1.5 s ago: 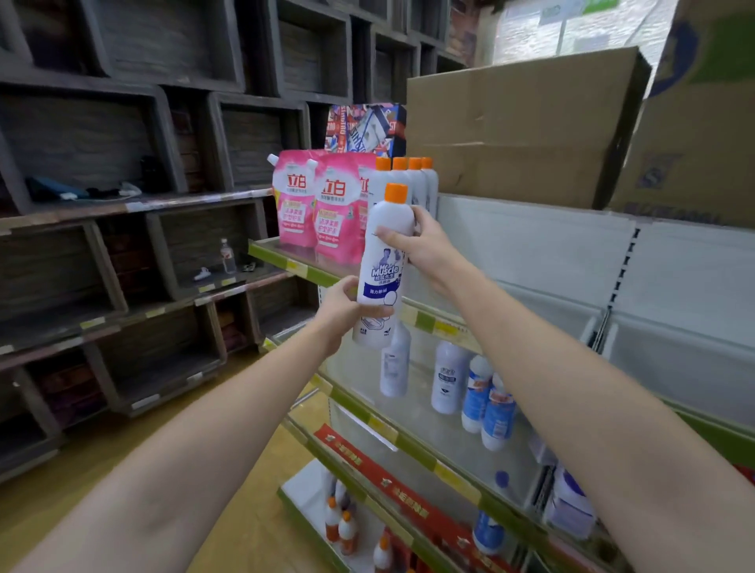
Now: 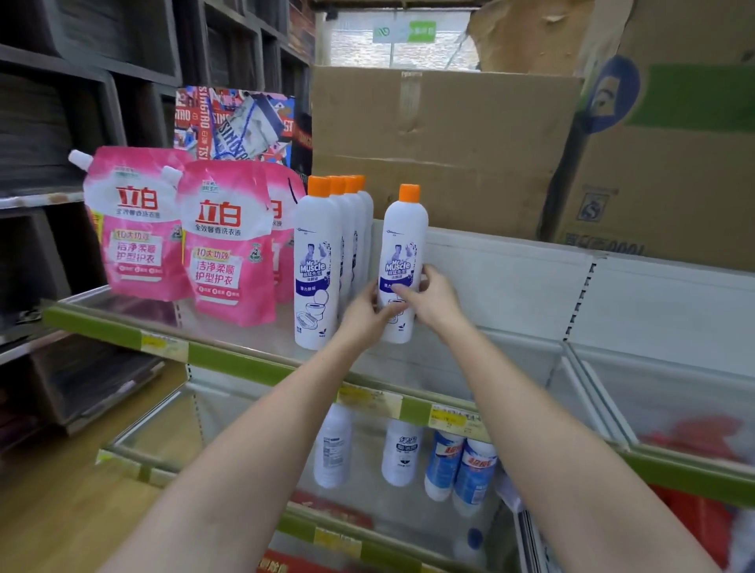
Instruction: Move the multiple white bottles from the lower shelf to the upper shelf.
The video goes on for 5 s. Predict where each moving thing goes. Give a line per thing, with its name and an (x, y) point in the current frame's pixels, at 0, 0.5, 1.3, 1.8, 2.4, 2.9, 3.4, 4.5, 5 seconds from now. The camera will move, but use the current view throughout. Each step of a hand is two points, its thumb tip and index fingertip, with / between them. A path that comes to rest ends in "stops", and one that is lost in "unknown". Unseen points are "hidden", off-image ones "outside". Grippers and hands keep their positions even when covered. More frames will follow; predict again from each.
left hand: (406, 304)/(394, 283) (380, 308)/(382, 300) (393, 304)/(394, 292) (544, 345)/(546, 342) outside outside outside outside outside
right hand: (393, 286)/(405, 274) (390, 277)/(400, 268) (425, 302)/(433, 299) (600, 352)/(607, 350) outside outside outside outside outside

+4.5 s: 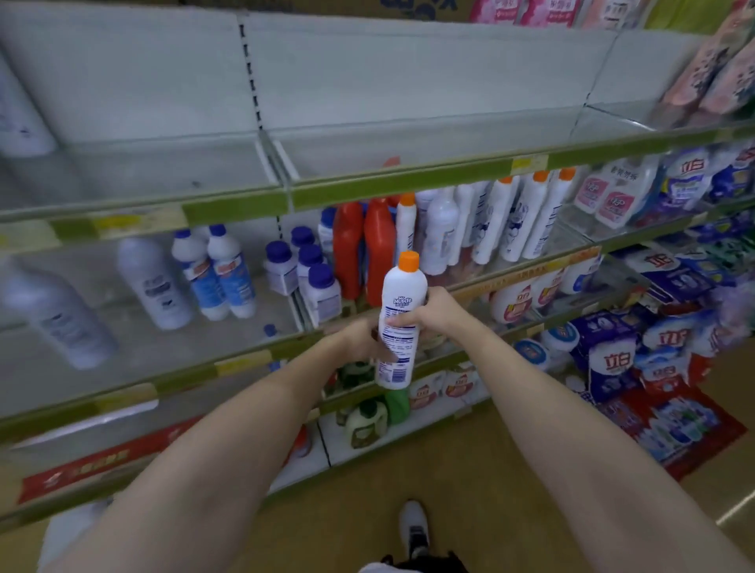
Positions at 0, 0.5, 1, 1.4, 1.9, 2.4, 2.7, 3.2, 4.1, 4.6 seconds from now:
white bottle with orange cap: (401, 321) (286, 386) (249, 414) (241, 422) (229, 425) (234, 430) (236, 432) (215, 403) outside outside
left hand: (393, 363)/(394, 338) (291, 427)/(291, 393) (257, 448)/(256, 418) (253, 451)/(245, 417) (248, 447)/(247, 430) (246, 451)/(251, 424) (249, 452)/(255, 424) (229, 415)/(234, 396) outside outside
right hand: (390, 326)/(398, 311) (269, 348)/(285, 355) (232, 368)/(252, 381) (218, 386)/(244, 388) (206, 378)/(246, 382) (183, 396)/(232, 354) (186, 394)/(234, 353) (192, 347)/(225, 322) outside outside

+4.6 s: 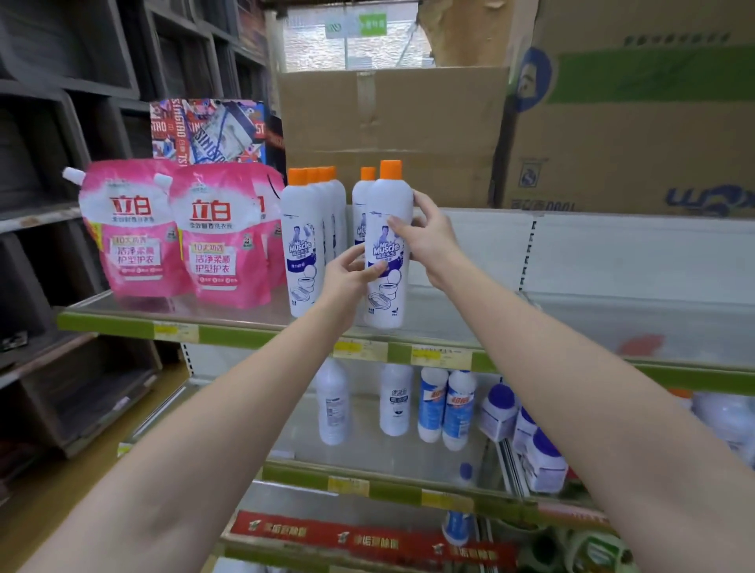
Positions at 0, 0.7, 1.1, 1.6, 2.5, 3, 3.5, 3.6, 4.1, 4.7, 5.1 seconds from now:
white bottle with orange cap: (387, 246) (377, 237) (371, 233) (365, 233) (369, 245) stops
white bottle with orange cap: (681, 399) (681, 399) (681, 399) (681, 399) (681, 399) (681, 399) (681, 399) (681, 399) (681, 399) (703, 442) (724, 450)
left hand: (385, 266)/(380, 250) (374, 252)/(372, 239) (363, 269)/(360, 261) (355, 284)/(354, 283) (395, 308)/(398, 306) (535, 395)/(529, 395) (641, 461)/(628, 458) (666, 463)/(653, 460) (747, 460)/(737, 462) (677, 454)/(679, 458) (682, 484)/(676, 478)
right hand: (389, 222)/(400, 195) (379, 271)/(386, 262) (374, 268)/(380, 258) (369, 267)/(379, 260) (428, 304)/(431, 301) (585, 398)/(591, 398) (714, 490)/(726, 497) (730, 492)/(741, 498) outside (680, 439)/(667, 402) (685, 447)/(675, 422)

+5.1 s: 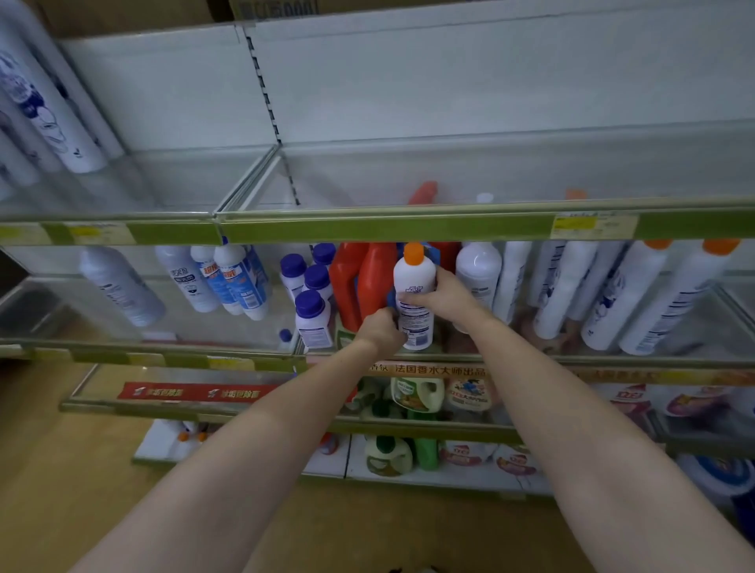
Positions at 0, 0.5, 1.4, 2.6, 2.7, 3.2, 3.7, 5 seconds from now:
white bottle with orange cap: (414, 298) (402, 310) (264, 393) (205, 424) (202, 427) (207, 425) (212, 419) (187, 433)
left hand: (403, 331)/(402, 326) (396, 350)/(392, 331) (261, 446)/(292, 412) (195, 473)/(227, 440) (193, 470)/(223, 443) (202, 444)/(221, 444) (207, 459)/(242, 400) (187, 459)/(209, 430)
right hand: (395, 299)/(411, 274) (382, 314)/(401, 282) (250, 348)/(278, 349) (197, 374)/(222, 385) (198, 374)/(221, 385) (207, 368)/(232, 379) (222, 365)/(249, 367) (171, 374)/(223, 366)

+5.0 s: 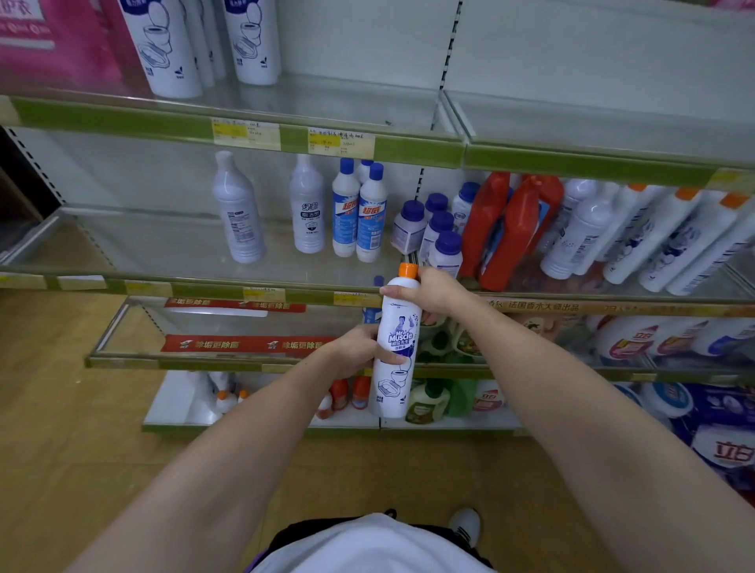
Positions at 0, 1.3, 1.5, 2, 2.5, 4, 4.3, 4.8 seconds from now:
white bottle with orange cap: (398, 341) (308, 162) (291, 68) outside outside outside stops
left hand: (405, 363)/(406, 342) (320, 202)/(319, 175) (304, 114)/(292, 85) (270, 6)/outside (251, 15)/outside (267, 52)/(265, 51) (370, 91)/(363, 94) (529, 198)/(517, 199)
right hand: (380, 289)/(409, 288) (278, 88)/(298, 78) outside outside outside (295, 19)/(299, 9) (412, 93)/(414, 89) (571, 215)/(573, 219)

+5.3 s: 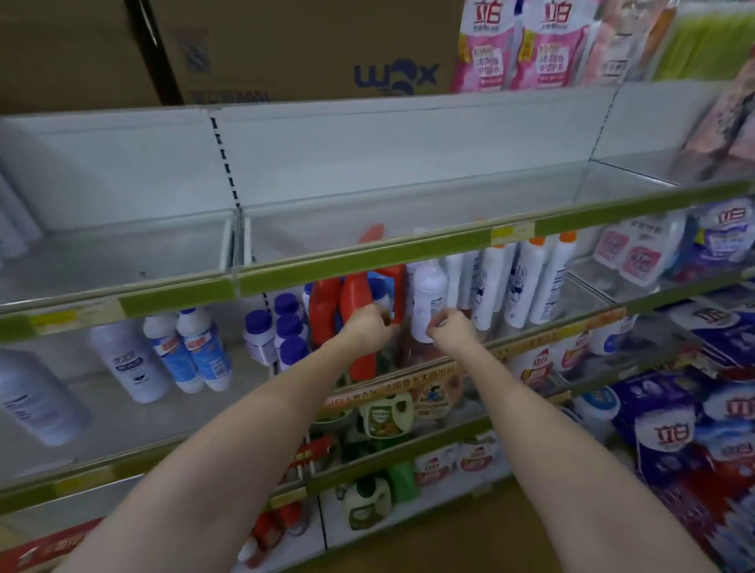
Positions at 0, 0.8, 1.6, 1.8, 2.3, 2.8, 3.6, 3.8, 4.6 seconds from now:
white bottle with orange cap: (453, 281) (457, 291) (451, 301) (448, 307) (411, 340) (360, 401) (290, 467) (286, 477) (303, 501)
left hand: (396, 325)/(389, 330) (439, 309)/(441, 314) (425, 321)/(422, 319) (435, 335)/(430, 331) (422, 391)/(412, 365) (378, 448)/(386, 425) (306, 509)/(314, 486) (306, 517)/(313, 493) (320, 539)/(323, 520)
right hand: (431, 328)/(431, 328) (450, 293)/(453, 284) (437, 314)/(446, 293) (432, 322)/(445, 299) (385, 342)/(412, 322) (331, 356)/(364, 343) (280, 383)/(301, 402) (277, 393)/(295, 413) (296, 415)/(311, 428)

